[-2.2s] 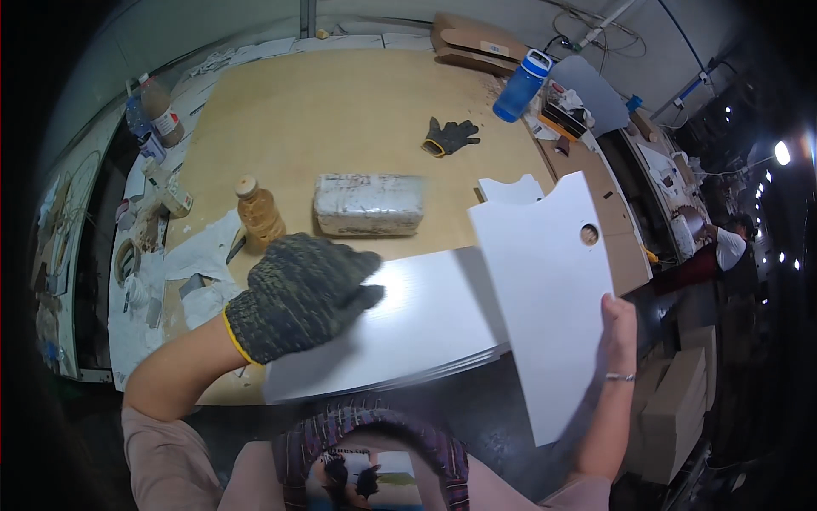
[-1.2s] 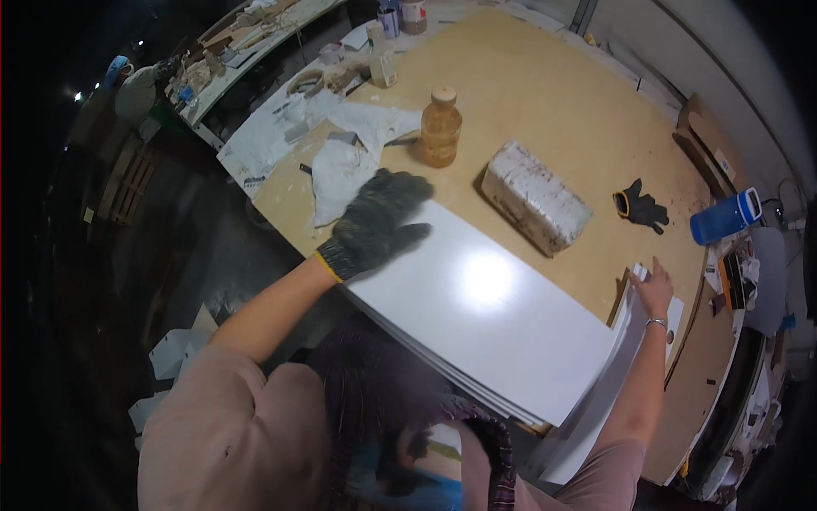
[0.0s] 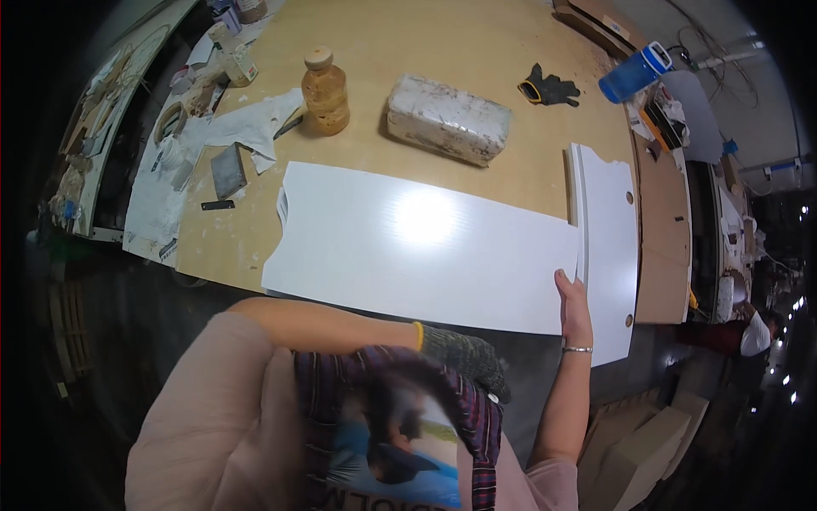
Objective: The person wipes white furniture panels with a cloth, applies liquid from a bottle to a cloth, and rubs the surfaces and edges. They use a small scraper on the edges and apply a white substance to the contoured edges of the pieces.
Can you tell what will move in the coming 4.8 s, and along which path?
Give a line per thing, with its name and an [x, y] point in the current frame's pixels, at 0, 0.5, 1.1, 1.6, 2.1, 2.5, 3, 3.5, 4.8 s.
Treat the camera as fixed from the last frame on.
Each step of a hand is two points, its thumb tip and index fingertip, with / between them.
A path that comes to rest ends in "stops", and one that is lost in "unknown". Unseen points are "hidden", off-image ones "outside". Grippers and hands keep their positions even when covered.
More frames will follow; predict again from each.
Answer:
white contoured panel with two round holes: [428, 245] [432, 257] [410, 249] [410, 249] [410, 249] [410, 249] [410, 249] [434, 257] [429, 250]
white wiping cloth: [339, 154] [462, 152] hidden hidden hidden hidden hidden [513, 233] [428, 158]
left hand: [498, 349]/[517, 327] [455, 203]/[462, 199] [406, 169]/[399, 169] [409, 169]/[402, 170] [411, 170]/[400, 172] [406, 171]/[402, 173] [408, 172]/[400, 172] [479, 282]/[500, 269] [422, 166]/[424, 152]
right hand: [560, 266]/[553, 263] [564, 259]/[558, 276] [466, 205]/[473, 206] [469, 207]/[474, 204] [472, 203]/[480, 207] [509, 215]/[514, 218] [554, 227]/[554, 225] [564, 276]/[566, 292] [522, 225]/[535, 229]

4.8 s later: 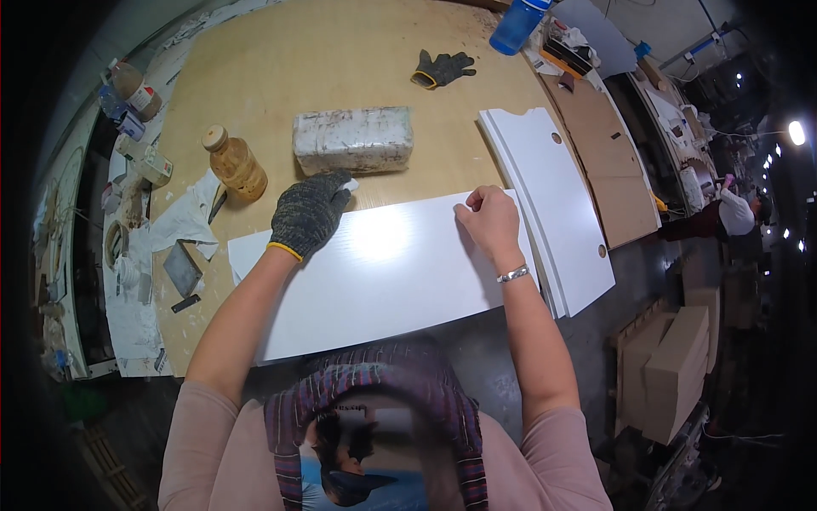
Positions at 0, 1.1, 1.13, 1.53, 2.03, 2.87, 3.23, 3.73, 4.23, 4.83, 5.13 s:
white wiping cloth: [349, 187] [389, 191] [410, 215] [520, 193] [532, 257] [325, 311] [175, 302] [180, 301] [173, 338] stops
left hand: [347, 195]/[345, 181] [343, 211]/[352, 188] [349, 225]/[361, 201] [483, 231]/[499, 204] [477, 259]/[495, 235] [334, 330]/[348, 307] [196, 301]/[190, 286] [214, 295]/[203, 280] [264, 347]/[249, 331] [271, 359]/[251, 338] [253, 349]/[243, 331]
right hand: [459, 211]/[473, 210] [510, 236]/[513, 242] [509, 243]/[512, 251] [518, 244]/[518, 259] [585, 276]/[567, 275] [426, 328]/[404, 267] [431, 336]/[408, 288] [436, 329]/[417, 289] [427, 337]/[412, 285] [415, 275]/[425, 243] [438, 247]/[460, 270]

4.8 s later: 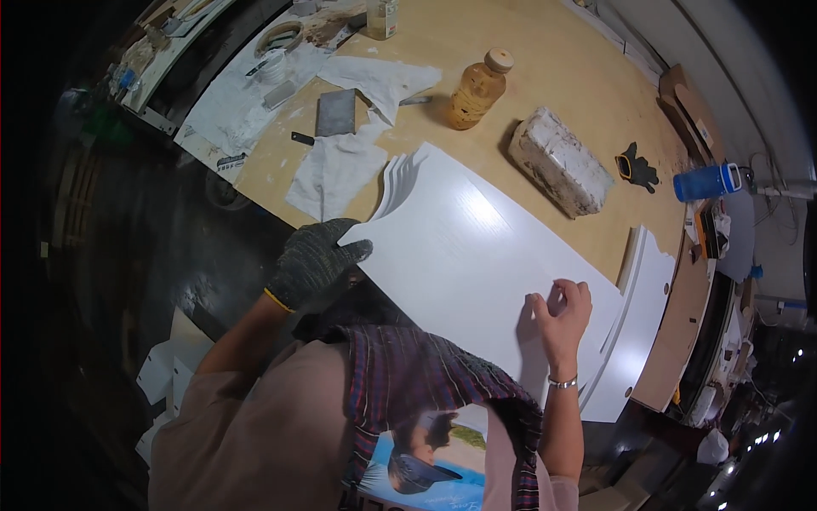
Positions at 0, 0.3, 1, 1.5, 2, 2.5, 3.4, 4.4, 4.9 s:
white contoured panel with two round holes: [483, 266] [485, 270] [530, 309] [530, 311] [534, 308] [576, 331] [505, 310] [473, 268] [483, 266]
left hand: [363, 260]/[363, 227] [375, 241]/[379, 218] [432, 247]/[433, 213] [427, 250]/[426, 221] [407, 223]/[423, 198] [523, 237]/[528, 199] [444, 180]/[457, 190] [321, 154]/[323, 151] [411, 110]/[414, 102]
right hand: [533, 300]/[556, 283] [573, 296]/[568, 324] [606, 357]/[586, 374] [608, 361]/[586, 379] [610, 356]/[595, 381] [560, 348]/[535, 368] [597, 331]/[594, 362] [543, 232]/[562, 260] [538, 239]/[543, 234]

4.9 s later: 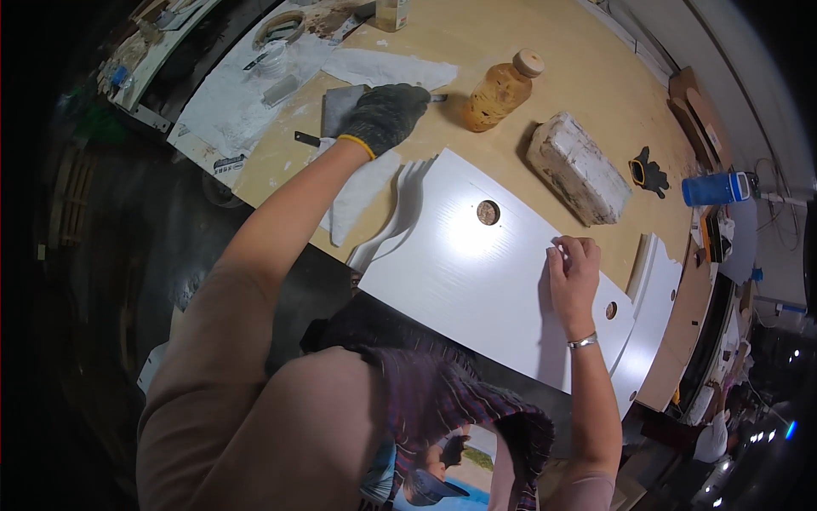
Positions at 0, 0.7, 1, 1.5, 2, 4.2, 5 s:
white contoured panel with two round holes: [495, 275] [490, 276] [490, 276] [490, 276] [490, 276] [517, 297] [544, 306]
small dark scraper blade: [306, 138] [308, 139] [280, 188] [258, 194] [473, 204] [599, 283] [614, 375]
left hand: [422, 108]/[424, 100] [303, 132]/[303, 123] [263, 201]/[269, 183] [246, 214]/[246, 207] [421, 203]/[424, 191] [550, 276]/[535, 280] [593, 363]/[591, 352]
right hand: [555, 251]/[560, 245] [551, 252]/[558, 247] [556, 254]/[562, 249] [553, 248]/[558, 244] [548, 253]/[555, 248] [594, 376]/[586, 386] [583, 384]/[578, 387]

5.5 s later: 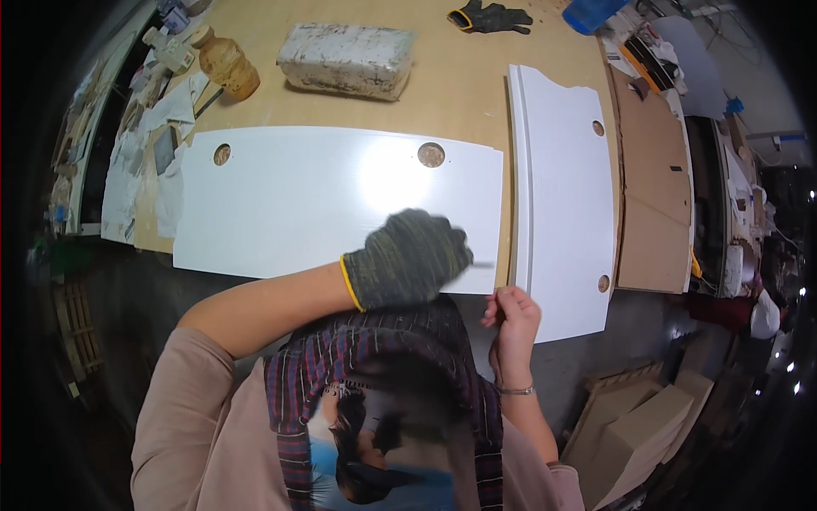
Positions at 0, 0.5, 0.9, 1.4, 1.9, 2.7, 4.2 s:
small dark scraper blade: [480, 264] [433, 179] [438, 187] [474, 246] [473, 236] [470, 166] [166, 216]
left hand: [442, 248]/[440, 239] [404, 193]/[409, 187] [418, 201]/[423, 193] [440, 242]/[445, 229] [440, 250]/[452, 233] [452, 181]/[443, 172] [167, 234]/[164, 235]
right hand: [502, 288]/[493, 291] [477, 231]/[494, 241] [492, 230]/[493, 234] [497, 297]/[487, 301] [491, 282]/[470, 294] [491, 279]/[474, 296] [568, 207]/[577, 199]

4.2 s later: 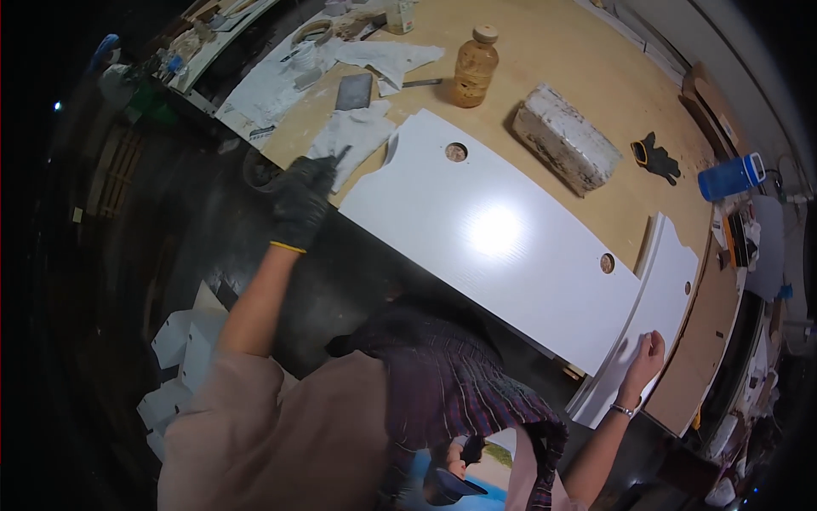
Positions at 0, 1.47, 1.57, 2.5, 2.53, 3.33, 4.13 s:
white contoured panel with two round holes: [492, 243] [555, 292] [563, 299] [658, 350] [656, 348] [649, 327] [649, 327]
small dark scraper blade: [341, 156] [470, 213] [489, 215] [454, 189] [454, 189] hidden [584, 226]
left hand: [332, 173]/[326, 171] [419, 218]/[439, 199] [441, 217]/[459, 199] [430, 202]/[439, 194] [434, 203]/[442, 195] [524, 221]/[504, 223] [571, 240]/[565, 231]
right hand: [647, 332]/[653, 328] [616, 373]/[601, 383] [622, 375]/[603, 389] [679, 385]/[673, 378] [679, 382]/[674, 376] [609, 347]/[605, 341] [611, 379]/[608, 373]

